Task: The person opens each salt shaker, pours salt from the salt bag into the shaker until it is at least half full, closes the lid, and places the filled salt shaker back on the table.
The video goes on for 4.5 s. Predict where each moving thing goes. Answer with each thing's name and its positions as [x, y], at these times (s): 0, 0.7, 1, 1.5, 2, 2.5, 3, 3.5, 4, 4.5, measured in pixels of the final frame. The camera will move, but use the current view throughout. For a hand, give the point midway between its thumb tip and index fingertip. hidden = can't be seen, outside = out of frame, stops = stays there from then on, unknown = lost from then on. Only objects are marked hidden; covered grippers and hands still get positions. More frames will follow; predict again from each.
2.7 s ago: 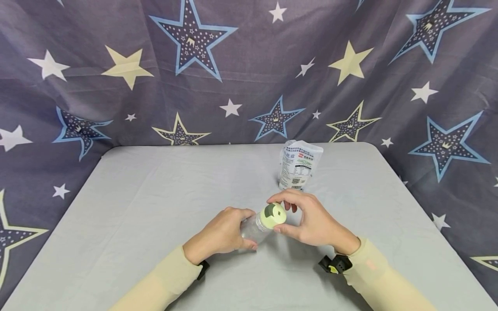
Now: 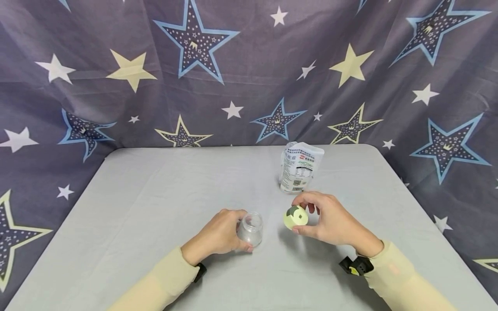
light green shaker lid: [296, 218] [298, 225] [299, 228] [300, 232] [300, 236] [301, 240] stops
left hand: [246, 233] [246, 236] [240, 233] [226, 220] [221, 208] [220, 204] [219, 202] [222, 201] [230, 196] [243, 183]
right hand: [286, 220] [289, 227] [290, 228] [290, 234] [291, 238] [291, 243] [290, 236] [291, 216] [294, 199] [298, 196]

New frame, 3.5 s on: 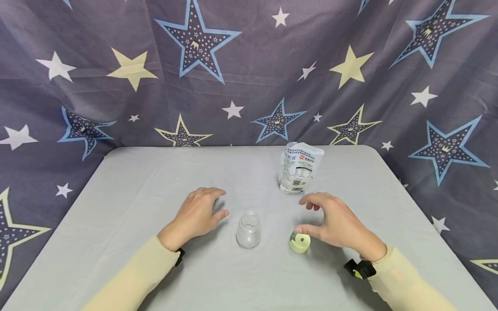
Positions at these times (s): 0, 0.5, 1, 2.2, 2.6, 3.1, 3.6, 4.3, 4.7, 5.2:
left hand: [222, 201] [229, 195] [243, 182] [266, 160] [272, 156] [278, 149] [286, 147] [294, 147] stops
right hand: [291, 216] [294, 198] [298, 196] [302, 190] [304, 189] [305, 185] [301, 185] [296, 185] [293, 186] [290, 186]

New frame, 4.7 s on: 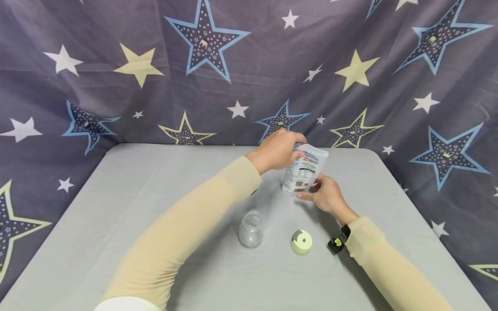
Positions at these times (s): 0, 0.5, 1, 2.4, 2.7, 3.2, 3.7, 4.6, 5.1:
white printed salt bag: [303, 169] [303, 170] [303, 173] [304, 172] [302, 173] [300, 171] [298, 172] [296, 174] [294, 178]
left hand: [299, 148] [297, 150] [297, 154] [284, 149] [278, 151] [272, 152] [264, 156] [258, 163] [253, 170]
right hand: [295, 187] [293, 187] [293, 188] [302, 190] [300, 192] [306, 190] [309, 187] [312, 184] [313, 185]

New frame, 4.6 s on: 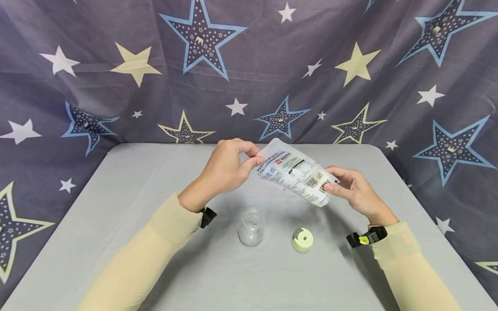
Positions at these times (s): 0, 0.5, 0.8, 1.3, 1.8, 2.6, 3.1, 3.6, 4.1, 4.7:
white printed salt bag: [295, 172] [293, 176] [291, 178] [290, 181] [289, 185] [288, 191] [286, 195] [285, 197] stops
left hand: [256, 161] [252, 169] [249, 173] [245, 177] [245, 183] [241, 194] [237, 199] [236, 201] stops
right hand: [312, 182] [312, 182] [311, 183] [309, 184] [312, 186] [310, 189] [309, 191] [307, 190] stops

